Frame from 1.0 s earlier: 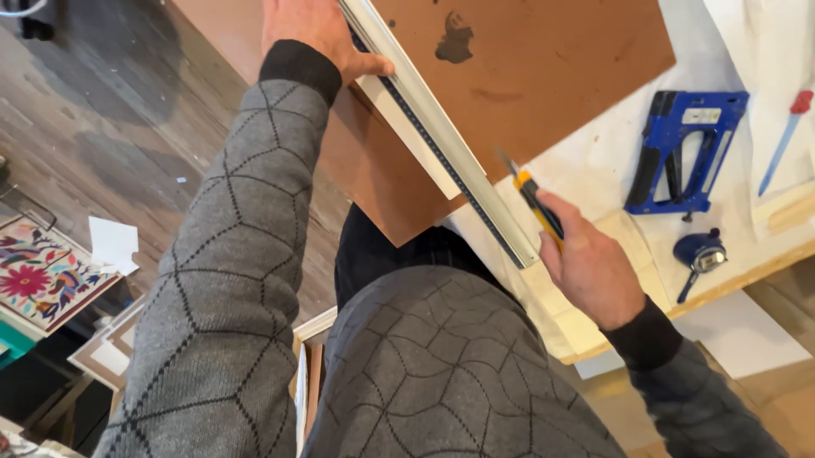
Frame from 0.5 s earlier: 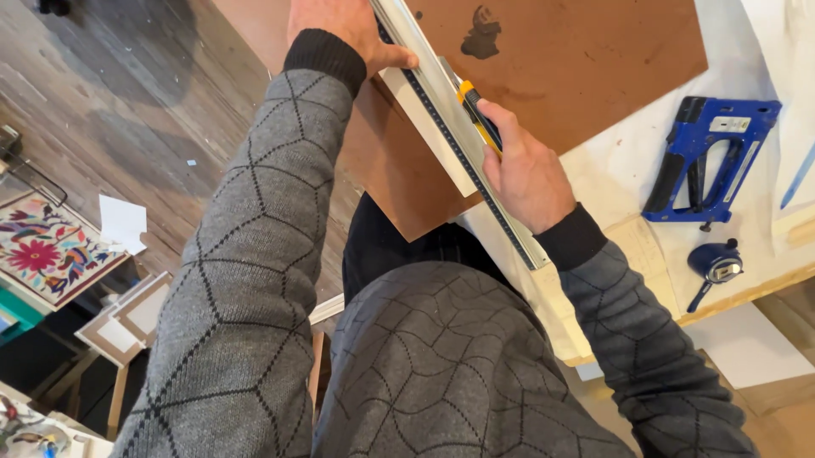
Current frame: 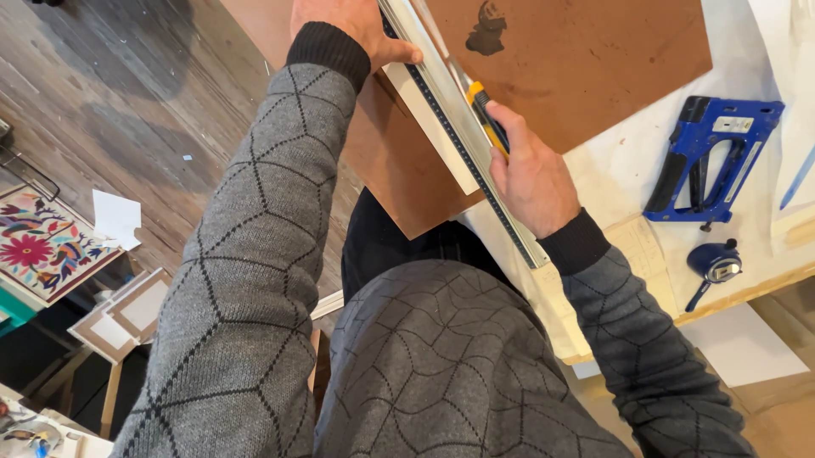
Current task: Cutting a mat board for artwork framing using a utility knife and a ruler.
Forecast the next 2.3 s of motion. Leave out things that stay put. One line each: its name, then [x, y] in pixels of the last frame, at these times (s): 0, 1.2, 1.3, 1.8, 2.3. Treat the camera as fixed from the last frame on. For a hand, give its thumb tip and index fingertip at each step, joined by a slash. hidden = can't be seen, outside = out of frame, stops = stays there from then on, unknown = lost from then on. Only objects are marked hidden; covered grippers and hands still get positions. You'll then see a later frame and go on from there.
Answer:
yellow and black utility knife: [486, 112] [520, 180] [528, 199] [542, 223] [517, 177]
right hand: [493, 153]/[496, 103] [527, 221]/[527, 181] [537, 238]/[536, 199] [553, 262]/[552, 221] [523, 214]/[529, 172]

